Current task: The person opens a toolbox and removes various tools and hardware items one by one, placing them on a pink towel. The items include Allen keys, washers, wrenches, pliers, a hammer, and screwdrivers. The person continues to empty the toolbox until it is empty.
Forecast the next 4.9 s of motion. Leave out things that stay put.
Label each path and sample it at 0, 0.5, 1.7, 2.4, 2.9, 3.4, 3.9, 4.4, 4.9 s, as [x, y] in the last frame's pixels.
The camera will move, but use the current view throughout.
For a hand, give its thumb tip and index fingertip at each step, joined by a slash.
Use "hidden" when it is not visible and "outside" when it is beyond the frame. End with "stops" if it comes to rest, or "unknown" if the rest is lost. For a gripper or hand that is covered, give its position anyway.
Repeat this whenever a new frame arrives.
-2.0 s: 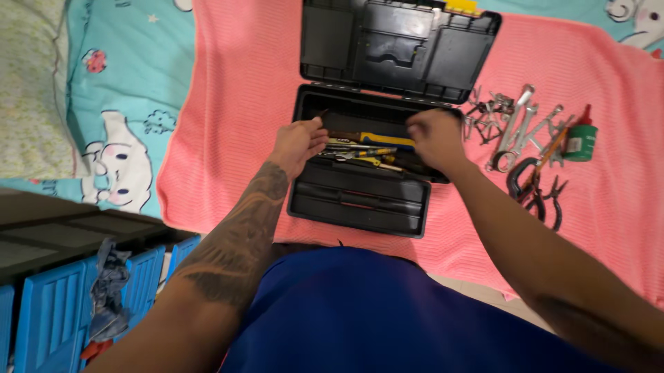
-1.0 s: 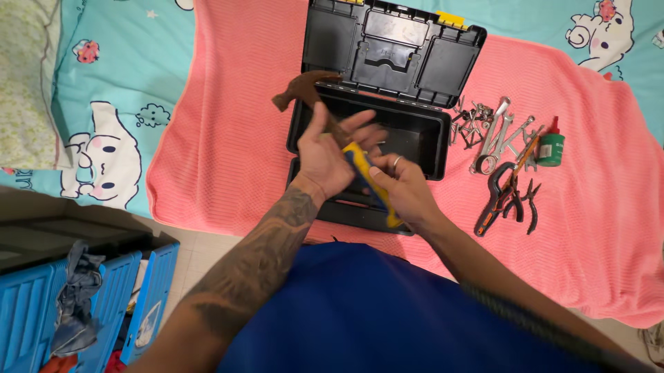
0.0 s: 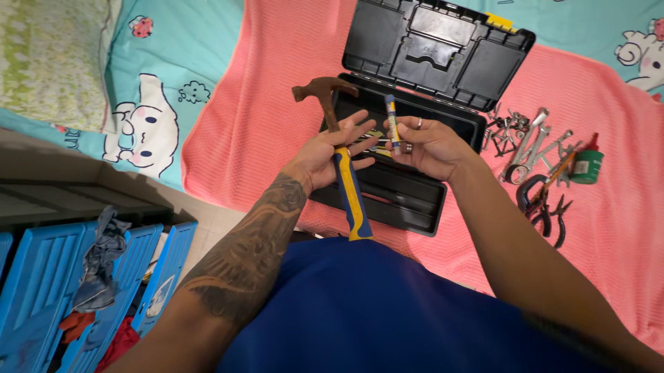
claw hammer with yellow and blue handle: [341, 153] [333, 159] [324, 155] [298, 165] [318, 159] [354, 169] [485, 203] [467, 196] [475, 210]
small blue and yellow tube: [392, 124] [350, 142] [327, 133] [296, 140] [315, 130] [419, 162] [506, 188] hidden hidden
olive green folding multi-tool: [371, 136] hidden [342, 135] [311, 143] [332, 138] [369, 154] [515, 188] [486, 185] [488, 189]
small black and silver tool: hidden hidden hidden hidden [352, 119] [383, 147] [545, 198] [518, 197] hidden
left hand: [351, 125]/[363, 113] [343, 130]/[355, 123] [334, 129]/[345, 114] [305, 138]/[313, 121] [324, 131]/[332, 113] [370, 144]/[381, 140] [514, 202]/[513, 199] [487, 192]/[472, 184] [489, 197]/[486, 194]
right hand: [399, 127]/[389, 125] [379, 128]/[379, 130] [364, 137]/[367, 136] [373, 143]/[369, 138] [375, 124]/[373, 120] [385, 161]/[384, 159] [516, 212]/[512, 204] [503, 213]/[505, 209] [507, 175]/[511, 169]

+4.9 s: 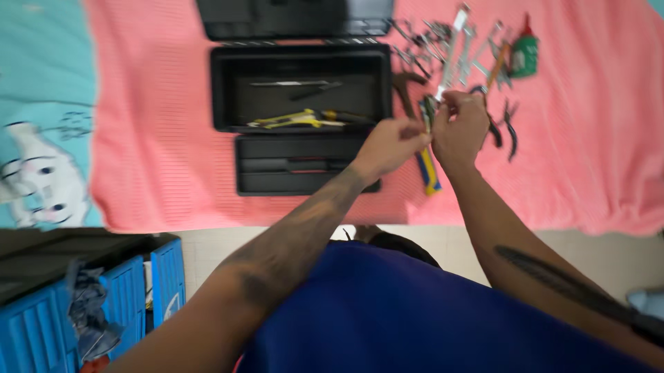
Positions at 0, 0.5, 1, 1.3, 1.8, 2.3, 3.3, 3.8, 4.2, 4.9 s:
black and orange screwdriver: [345, 116] [360, 117] [286, 122] [306, 175] [306, 169] [249, 117] [241, 120] stops
yellow utility knife: [283, 120] [283, 120] [283, 121] [283, 122] [283, 123] [296, 94] [238, 118] [240, 118] [241, 122] [241, 125]
thin metal file: [288, 83] [288, 83] [288, 83] [288, 83] [288, 83] [296, 90] [311, 103] [288, 91] [264, 114] [265, 115]
black plastic toolbox: [301, 87] [301, 87] [291, 96] [289, 103] stops
left hand: [425, 138]/[424, 134] [190, 104]/[209, 106] [249, 73]/[270, 75] [288, 108]/[293, 108] [293, 184]/[288, 170] [221, 93]/[241, 79] [184, 97]/[242, 87] stops
right hand: [441, 106]/[444, 98] [366, 133]/[365, 120] [291, 106]/[294, 104] [309, 131]/[314, 125] [313, 138]/[305, 108] [316, 101]/[319, 92] [319, 117]/[322, 103] [297, 117]/[304, 117] [266, 136]/[276, 125] [352, 102]/[342, 85]

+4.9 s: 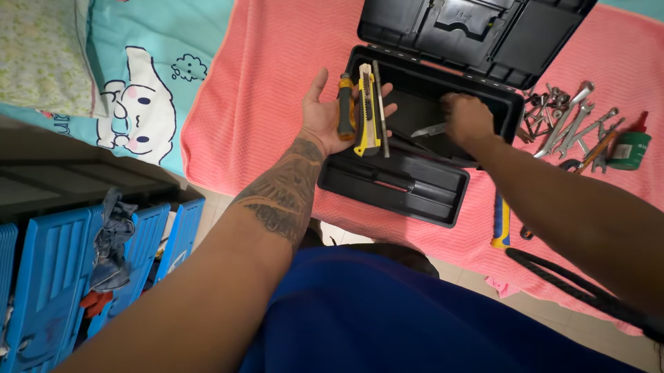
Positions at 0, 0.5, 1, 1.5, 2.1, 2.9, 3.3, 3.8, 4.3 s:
black and orange screwdriver: [345, 108] [344, 106] [344, 105] [345, 107] [345, 108] [342, 106] [338, 105] [333, 100] [332, 85]
yellow utility knife: [367, 111] [365, 110] [365, 109] [364, 111] [362, 112] [357, 111] [355, 109] [351, 102] [351, 87]
thin metal file: [381, 109] [380, 109] [380, 108] [378, 109] [374, 114] [370, 112] [368, 110] [364, 102] [363, 86]
small beige stick: hidden hidden [457, 150] [443, 91] [418, 87] [384, 98] [380, 96] [375, 84] [376, 66]
thin dark Allen key: hidden hidden hidden [434, 84] [384, 113] [380, 114] [377, 110] [374, 100] [374, 84]
flat silver blade: [430, 131] [430, 131] [430, 131] [430, 131] [430, 131] [428, 135] [421, 130] [408, 135] [421, 106]
left hand: [320, 68]/[374, 75] [322, 67]/[374, 75] [322, 66]/[373, 74] [326, 65]/[381, 77] [331, 62]/[388, 81] [329, 60]/[383, 78] [327, 62]/[381, 76] [315, 55]/[374, 65] [310, 40]/[373, 44]
right hand: [446, 121]/[442, 102] [464, 139]/[460, 129] [466, 147]/[465, 143] [432, 100]/[420, 94] [408, 89]/[407, 97] [428, 147]/[430, 134] [426, 134]/[419, 123] [417, 137]/[411, 129] [417, 108]/[417, 113]

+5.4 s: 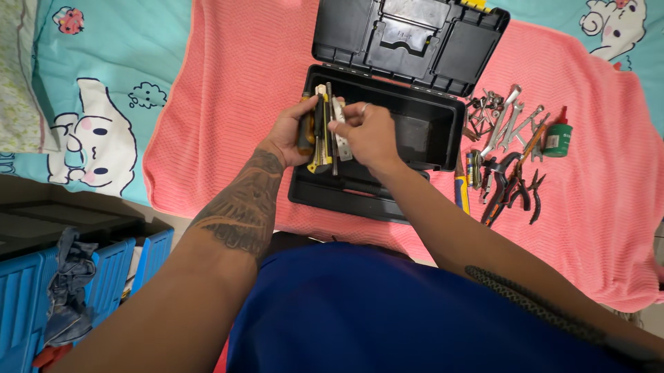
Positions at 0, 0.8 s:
right hand: [332, 125]/[339, 115] [444, 157]/[440, 155]

